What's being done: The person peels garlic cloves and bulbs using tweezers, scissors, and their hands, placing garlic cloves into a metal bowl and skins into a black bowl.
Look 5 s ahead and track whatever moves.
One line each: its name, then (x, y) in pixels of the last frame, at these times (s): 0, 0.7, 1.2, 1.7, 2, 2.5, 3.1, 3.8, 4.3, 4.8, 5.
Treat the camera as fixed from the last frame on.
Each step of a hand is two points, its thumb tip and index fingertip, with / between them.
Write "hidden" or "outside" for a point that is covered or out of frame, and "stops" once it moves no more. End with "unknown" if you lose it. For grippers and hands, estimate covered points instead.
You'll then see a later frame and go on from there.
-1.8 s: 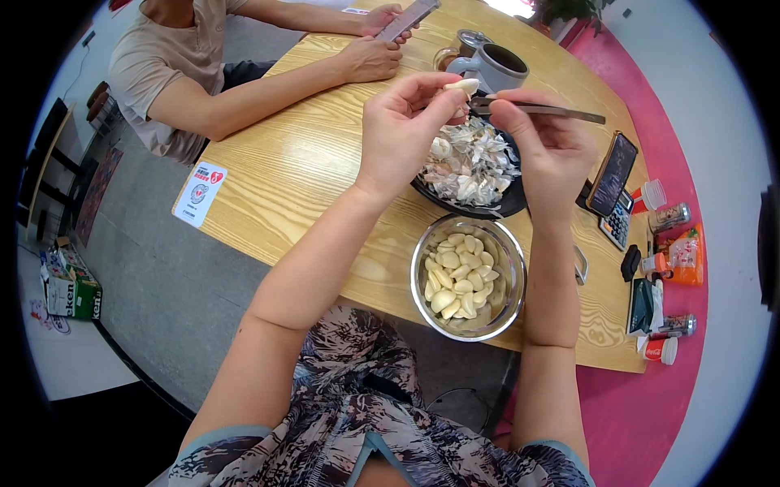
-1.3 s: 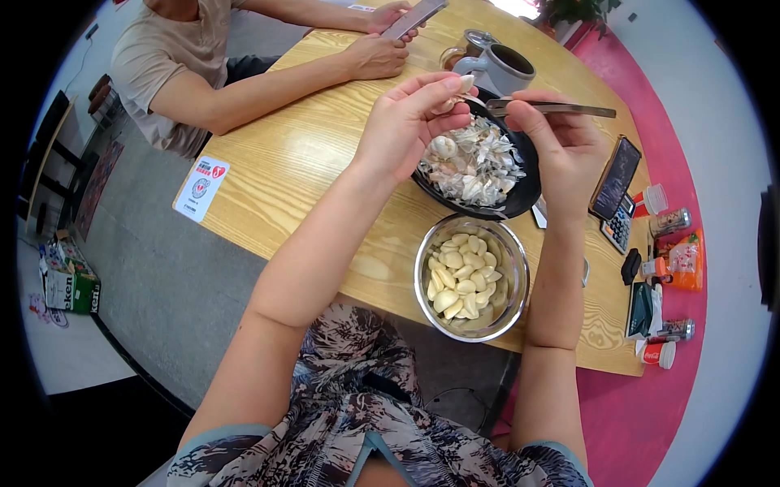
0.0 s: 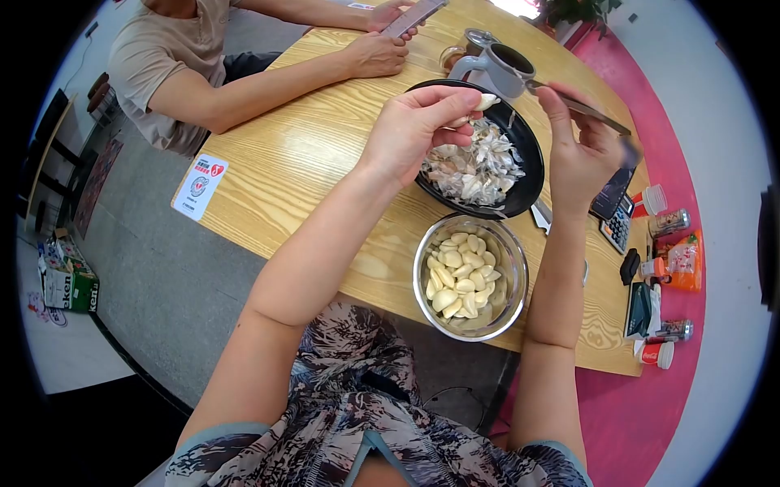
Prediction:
metal tweezers: (580, 107) (551, 106) (535, 99) (546, 99) (556, 98) (555, 100) (565, 100) (558, 106) (555, 108) (557, 103) (546, 102)
garlic clove: (484, 101) (475, 94) (470, 91) (482, 99) (486, 97) (486, 100) (486, 98) (485, 96) (485, 96) (478, 89) (478, 88)
left hand: (468, 93)/(477, 96) (461, 88)/(471, 93) (460, 91)/(465, 86) (478, 105)/(482, 95) (480, 108)/(484, 94) (477, 109)/(485, 94) (478, 109)/(483, 94) (480, 104)/(481, 95) (479, 106)/(482, 97) (472, 98)/(475, 88) (473, 96)/(477, 87)
right hand: (544, 94)/(551, 87) (519, 104)/(522, 91) (508, 112)/(512, 104) (508, 101)/(518, 86) (528, 93)/(532, 84) (531, 92)/(533, 86) (535, 92)/(539, 84) (523, 96)/(531, 85) (517, 98)/(525, 89) (521, 99)/(526, 90) (513, 101)/(519, 91)

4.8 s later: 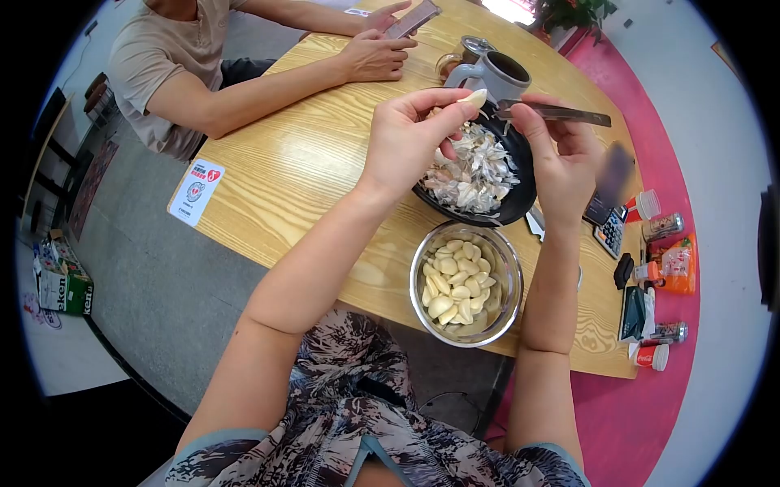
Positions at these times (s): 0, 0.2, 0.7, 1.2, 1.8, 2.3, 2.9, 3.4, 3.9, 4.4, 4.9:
metal tweezers: (553, 113) (542, 113) (561, 109) (555, 111) (558, 113) (554, 116) (553, 122) (578, 116) (553, 112) (554, 112) (548, 109)
garlic clove: (475, 99) (475, 97) (472, 99) (487, 113) hidden hidden hidden hidden hidden hidden hidden
garlic clove: hidden hidden hidden hidden (477, 201) (479, 130) (483, 126) (457, 97) (481, 112) (484, 121) (473, 103)
left hand: (470, 108)/(472, 98) (471, 106)/(475, 97) (457, 94)/(474, 107) (485, 129)/(487, 114) (498, 229)/(524, 207) (487, 140)/(492, 109) (488, 133)/(494, 116) (453, 95)/(462, 87) (477, 122)/(479, 103) (483, 133)/(487, 114) (482, 119)/(485, 97)
right hand: (518, 109)/(523, 100) (510, 111)/(516, 101) (534, 105)/(535, 100) (528, 110)/(529, 101) (535, 113)/(536, 109) (526, 120)/(526, 104) (521, 124)/(523, 111) (545, 123)/(542, 110) (527, 112)/(528, 99) (535, 108)/(530, 104) (528, 107)/(522, 107)

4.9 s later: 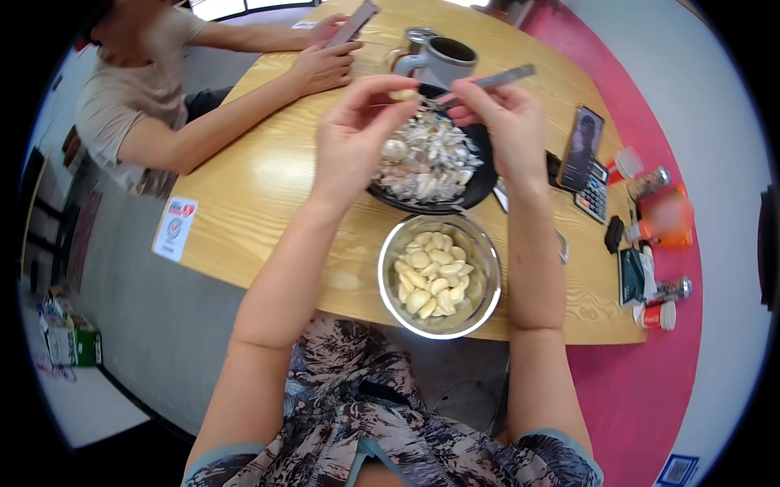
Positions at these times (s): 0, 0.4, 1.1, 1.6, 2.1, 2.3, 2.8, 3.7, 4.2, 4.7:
metal tweezers: (487, 83) (467, 83) (495, 83) (470, 94) (478, 87) (474, 95) (479, 91) (490, 83) stops
garlic clove: (403, 94) (391, 94) (427, 113) (388, 85) (397, 97) (400, 103) (409, 95) (419, 101) (407, 92) (406, 94)
left hand: (416, 108)/(415, 85) (402, 99)/(405, 78) (424, 123)/(432, 101) (390, 89)/(393, 74) (384, 92)/(392, 84) (386, 91)/(392, 85) (401, 102)/(412, 88) (412, 107)/(420, 90) (398, 99)/(407, 85) (395, 104)/(406, 88)
right hand: (464, 85)/(461, 87) (449, 96)/(452, 89) (468, 88)/(467, 83) (450, 103)/(450, 101) (442, 96)/(443, 79) (434, 103)/(435, 86) (445, 95)/(446, 84) (460, 84)/(460, 74) (464, 85)/(462, 78) (455, 88)/(456, 79)

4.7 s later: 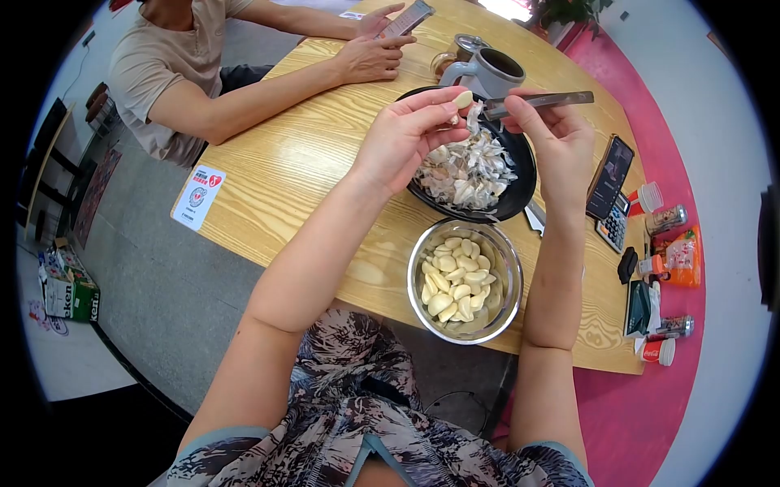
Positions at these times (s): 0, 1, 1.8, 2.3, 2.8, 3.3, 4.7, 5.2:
garlic clove: (462, 100) (507, 208) hidden hidden hidden hidden hidden hidden
garlic clove: hidden hidden (468, 130) (465, 123) (468, 110) (469, 107) (459, 100) (471, 115)
left hand: (451, 107)/(461, 93) (490, 193)/(515, 186) (473, 140)/(476, 122) (469, 128)/(474, 110) (469, 122)/(472, 103) (466, 122)/(470, 98) (466, 113)/(471, 98) (474, 128)/(480, 107)
right hand: (512, 103)/(513, 94) (517, 126)/(517, 119) (517, 112)/(515, 101) (501, 108)/(499, 103) (500, 115)/(500, 117) (512, 102)/(515, 92) (496, 110)/(499, 105) (507, 105)/(507, 99)

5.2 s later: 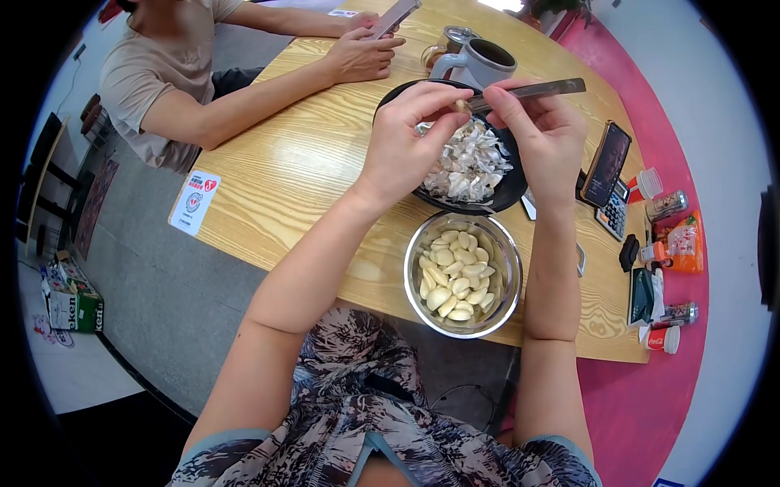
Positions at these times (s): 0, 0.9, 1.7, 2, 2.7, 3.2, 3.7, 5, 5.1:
metal tweezers: (526, 93) (535, 87) (536, 90) (503, 97) (529, 92) (534, 90) (532, 89) stops
garlic clove: (459, 106) (452, 90) (455, 95) (456, 94) (463, 103) (461, 97) (456, 97) stops
left hand: (463, 119)/(468, 97) (452, 101)/(462, 79) (455, 106)/(464, 79) (453, 100)/(456, 76) (461, 113)/(465, 96) (459, 103)/(464, 86) (455, 105)/(456, 89) (447, 94)/(451, 84) (448, 96)/(452, 87)
right hand: (495, 93)/(495, 88) (504, 87)/(505, 79) (509, 86)/(509, 86) (482, 110)/(487, 109) (501, 89)/(500, 85) (510, 89)/(509, 89) (505, 86)/(505, 80) stops

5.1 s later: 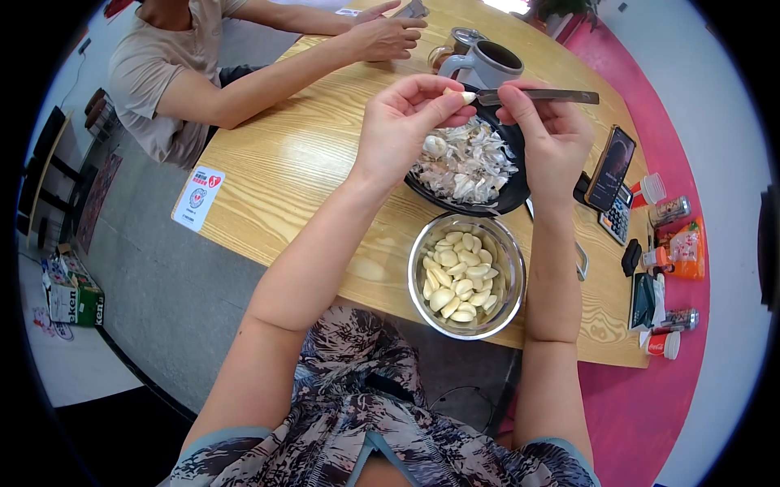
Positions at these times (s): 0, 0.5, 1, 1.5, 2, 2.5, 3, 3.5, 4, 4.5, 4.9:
metal tweezers: (536, 96) (503, 103) (518, 108) (483, 153) (509, 134) (508, 121) (513, 110) (511, 108) (522, 96) (523, 102) (508, 96)
garlic clove: (462, 96) (464, 93) (493, 140) hidden hidden hidden hidden hidden hidden hidden hidden
papery piece of garlic bulb: hidden hidden hidden hidden hidden hidden (458, 106) (456, 112) (474, 107) (463, 118) (469, 117)
left hand: (456, 97)/(460, 87) (458, 101)/(465, 79) (481, 146)/(494, 126) (446, 104)/(453, 103) (437, 148)/(440, 135) (438, 145)/(438, 124) (462, 116)/(450, 100) (456, 109)/(455, 105) (471, 103)/(475, 96) (459, 113)/(486, 104) (470, 112)/(492, 98)
right hand: (511, 91)/(510, 85) (484, 119)/(486, 114) (496, 127)/(497, 119) (480, 174)/(476, 166) (501, 152)/(503, 146) (497, 139)/(501, 132) (491, 125)/(490, 117) (492, 123)/(494, 115) (503, 104)/(501, 105) (514, 99)/(507, 106) (489, 108)/(497, 113)

